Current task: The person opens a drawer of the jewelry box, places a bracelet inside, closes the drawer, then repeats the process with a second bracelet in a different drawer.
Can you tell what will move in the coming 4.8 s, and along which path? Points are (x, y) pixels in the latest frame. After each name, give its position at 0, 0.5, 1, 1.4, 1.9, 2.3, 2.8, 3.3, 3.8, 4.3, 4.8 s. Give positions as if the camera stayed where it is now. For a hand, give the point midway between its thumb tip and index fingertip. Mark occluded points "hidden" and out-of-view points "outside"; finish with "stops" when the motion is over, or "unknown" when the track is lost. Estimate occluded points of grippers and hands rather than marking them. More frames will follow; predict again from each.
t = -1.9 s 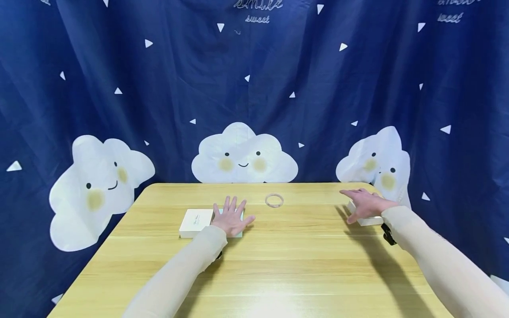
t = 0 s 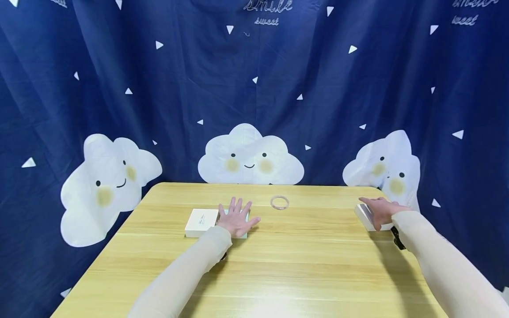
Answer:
white jewelry box with pink drawer: (374, 217) (374, 217) (374, 215) (371, 213) (362, 212) (350, 210) (336, 210) (323, 212) (310, 214) (299, 216) (288, 219)
right hand: (370, 216) (371, 214) (369, 214) (365, 212) (356, 210) (343, 209) (328, 210) (315, 211) (301, 214) (290, 216) (277, 219)

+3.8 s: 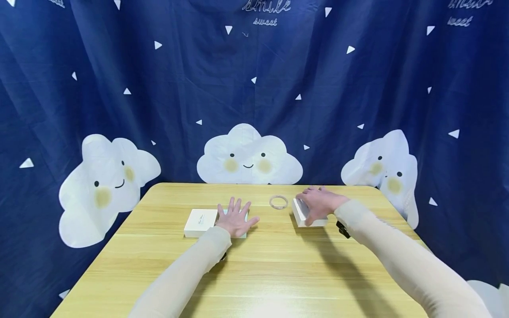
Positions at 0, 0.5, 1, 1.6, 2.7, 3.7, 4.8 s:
white jewelry box with pink drawer: (309, 213) (298, 215) (287, 218) (279, 221) (271, 223) stops
right hand: (300, 213) (289, 216) (276, 218) (269, 221) (259, 224) (268, 219) (289, 222)

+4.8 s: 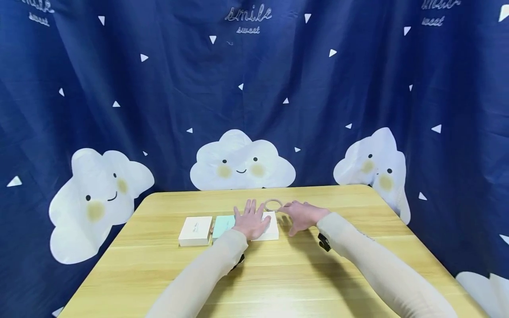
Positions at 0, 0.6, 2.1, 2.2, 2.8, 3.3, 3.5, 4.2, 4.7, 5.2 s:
right hand: (281, 225) (283, 223) (277, 224) (277, 224) (279, 224) (280, 224) (281, 224) (284, 224) (288, 223) (293, 223)

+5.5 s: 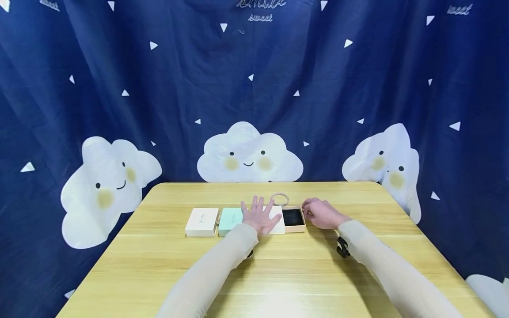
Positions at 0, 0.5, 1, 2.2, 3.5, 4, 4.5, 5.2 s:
right hand: (304, 219) (303, 215) (294, 203) (277, 197) (275, 197) (275, 197) (276, 195) (281, 194)

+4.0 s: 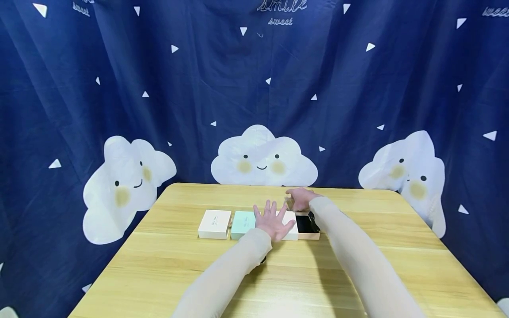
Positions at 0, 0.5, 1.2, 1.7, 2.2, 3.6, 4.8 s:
pale pink bangle bracelet: (292, 204) (294, 203) (300, 202) (304, 205) (307, 210) (306, 221) (305, 224)
right hand: (289, 202) (290, 200) (296, 199) (301, 204) (304, 210) (299, 220) (302, 221)

